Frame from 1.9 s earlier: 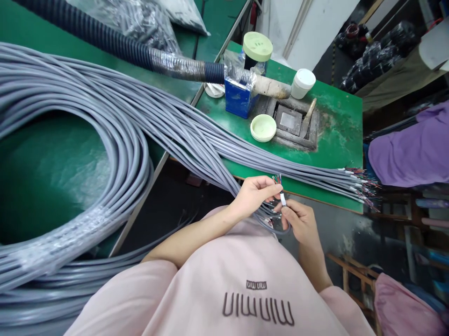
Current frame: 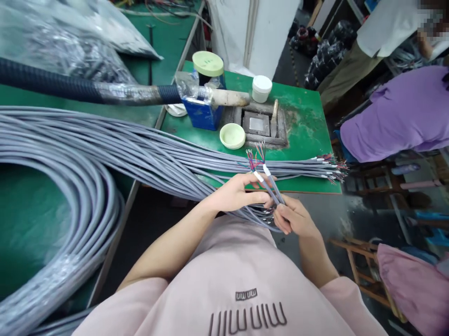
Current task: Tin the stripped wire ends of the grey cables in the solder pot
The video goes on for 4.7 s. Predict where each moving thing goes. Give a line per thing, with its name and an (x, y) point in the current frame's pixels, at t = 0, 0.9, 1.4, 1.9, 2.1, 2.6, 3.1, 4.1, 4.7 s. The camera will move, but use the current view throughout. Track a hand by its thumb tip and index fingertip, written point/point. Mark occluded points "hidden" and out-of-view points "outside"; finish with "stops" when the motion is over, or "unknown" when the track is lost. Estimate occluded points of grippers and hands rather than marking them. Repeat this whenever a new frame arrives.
pair of grey cables with stripped ends: (265, 177) (255, 194) (275, 187) (271, 191) (270, 192) (271, 193) (270, 193) (269, 190) (271, 187)
left hand: (269, 199)/(276, 188) (259, 181)/(250, 191) (259, 182)/(267, 183) (265, 183)/(259, 191) (262, 181)/(259, 188) (259, 181)/(258, 189) (259, 179)/(257, 187) (257, 178)/(254, 181) (253, 189)/(255, 182)
right hand: (277, 205)/(266, 205) (266, 215)/(260, 218) (278, 194)/(271, 203) (271, 199)/(267, 203) (270, 200)/(267, 203) (270, 199)/(267, 204) (269, 199)/(267, 203) (270, 196)/(266, 201) (272, 193)/(269, 199)

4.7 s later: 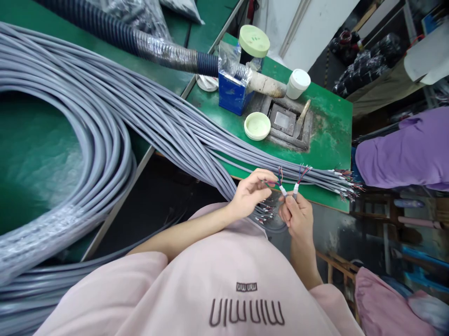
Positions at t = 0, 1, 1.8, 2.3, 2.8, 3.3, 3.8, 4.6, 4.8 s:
pair of grey cables with stripped ends: (289, 190) (288, 191) (312, 194) (307, 156) (280, 121) (268, 121) (301, 111) (297, 117) (302, 114)
left hand: (272, 188)/(274, 180) (276, 172)/(276, 175) (295, 179)/(292, 182) (283, 150)/(283, 152) (272, 161)/(273, 161) (266, 163)/(270, 164) (261, 163)/(266, 164) stops
right hand: (288, 196)/(281, 201) (286, 198)/(279, 201) (295, 187)/(299, 181) (292, 147)/(295, 152) (265, 118)/(269, 124) (259, 122)/(262, 127) (291, 110)/(292, 113) (290, 120)/(292, 122) (293, 114)/(295, 118)

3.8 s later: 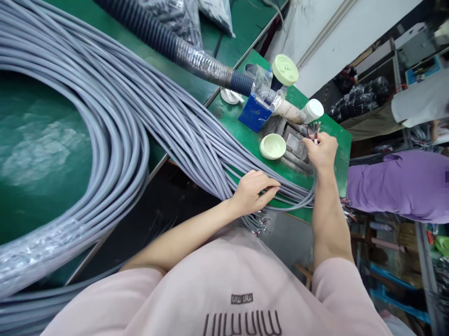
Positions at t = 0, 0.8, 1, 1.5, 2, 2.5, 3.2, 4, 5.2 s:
pair of grey cables with stripped ends: (315, 141) (306, 142) (313, 142) (321, 206) (309, 214) (312, 221) (311, 222) (306, 220) (306, 220)
left hand: (278, 189)/(281, 189) (278, 188)/(279, 187) (277, 189)/(279, 187) (299, 210)/(301, 196) (311, 209)/(307, 211) (309, 208)/(302, 209) (313, 219)/(309, 220) (307, 211)/(297, 214) (307, 212)/(298, 213)
right hand: (305, 139)/(306, 141) (300, 144)/(301, 146) (305, 141)/(306, 144) (310, 198)/(303, 209) (298, 207)/(295, 225) (302, 217)/(296, 212) (304, 221)/(299, 225) (301, 219)/(293, 225) (298, 216)/(292, 224)

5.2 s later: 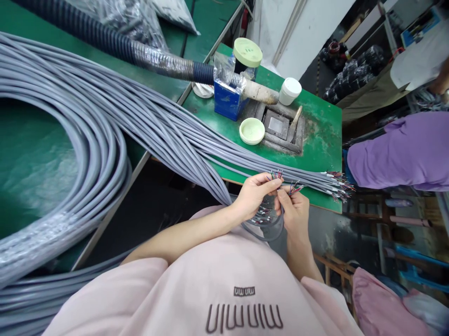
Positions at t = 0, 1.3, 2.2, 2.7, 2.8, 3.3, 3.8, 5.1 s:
pair of grey cables with stripped ends: (286, 191) (283, 190) (284, 190) (283, 189) (283, 188) (281, 188) (282, 187) (290, 181)
left hand: (283, 181)/(278, 186) (280, 179)/(276, 185) (276, 178)/(274, 175) (268, 174)/(264, 174) (269, 175)/(266, 174) (274, 173)/(270, 178) (274, 173)/(269, 180) (278, 180)/(275, 182)
right hand: (280, 190)/(276, 199) (277, 189)/(273, 196) (278, 187)/(273, 193) (278, 186)/(273, 191) (277, 186)/(272, 191) (276, 185)/(271, 190) (276, 185)/(271, 189) (282, 177)/(282, 179)

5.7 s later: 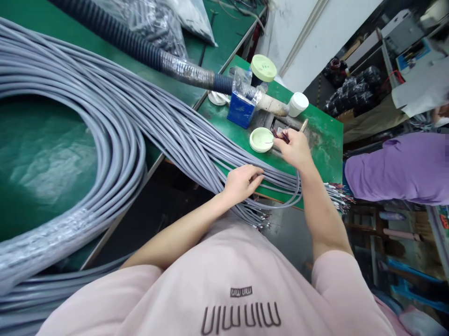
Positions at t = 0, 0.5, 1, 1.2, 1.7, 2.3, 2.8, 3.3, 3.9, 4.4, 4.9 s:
pair of grey cables with stripped ends: (286, 141) (267, 136) (299, 130) (297, 132) (294, 133) (296, 156) (319, 191) (298, 199) (272, 194) (270, 193) (270, 191)
left hand: (265, 177)/(265, 174) (264, 177)/(265, 175) (263, 176)/(265, 175) (264, 175)/(265, 175) (263, 175)/(265, 176) (284, 187)/(285, 184) (306, 246)/(310, 239) (302, 209)/(297, 212) (275, 191)/(270, 192) (276, 187)/(265, 194) (275, 185)/(265, 193)
right hand: (275, 139)/(276, 143) (263, 137)/(263, 138) (294, 132)/(296, 133) (293, 135)/(294, 135) (290, 136)/(292, 136) (292, 155)/(293, 162) (326, 169)/(309, 171) (307, 197)/(297, 189) (270, 198)/(269, 207) (269, 196)/(267, 205) (269, 194)/(267, 203)

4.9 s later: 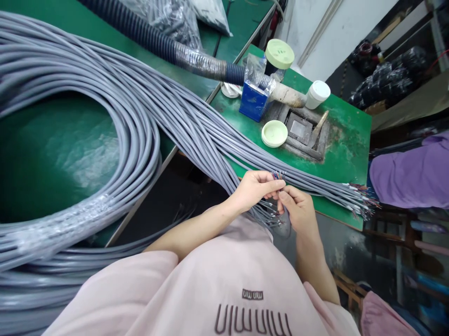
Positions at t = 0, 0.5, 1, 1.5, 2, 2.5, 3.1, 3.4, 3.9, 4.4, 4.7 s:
pair of grey cables with stripped ends: (280, 189) (281, 189) (283, 191) (308, 231) hidden hidden hidden hidden hidden hidden hidden
bunch of grey cables with stripped ends: hidden hidden hidden hidden (315, 183) (405, 243) (330, 182) (293, 181) (286, 177) (283, 175) (282, 175)
left hand: (286, 183)/(274, 190) (287, 183)/(274, 191) (288, 186)/(280, 192) (303, 189)/(308, 175) (313, 184)/(312, 180) (296, 210)/(290, 206) (303, 210)/(313, 189) (307, 191)/(306, 186) (298, 175)/(293, 176) (294, 171)/(289, 173) (293, 170)/(289, 173)
right hand: (279, 192)/(277, 201) (279, 192)/(276, 201) (284, 195)/(280, 204) (312, 238)/(308, 244) (323, 213)/(312, 203) (406, 236)/(359, 205) (315, 206)/(292, 209) (292, 204)/(265, 213) (289, 202)/(260, 208) (287, 201)/(259, 206) (285, 200)/(265, 204)

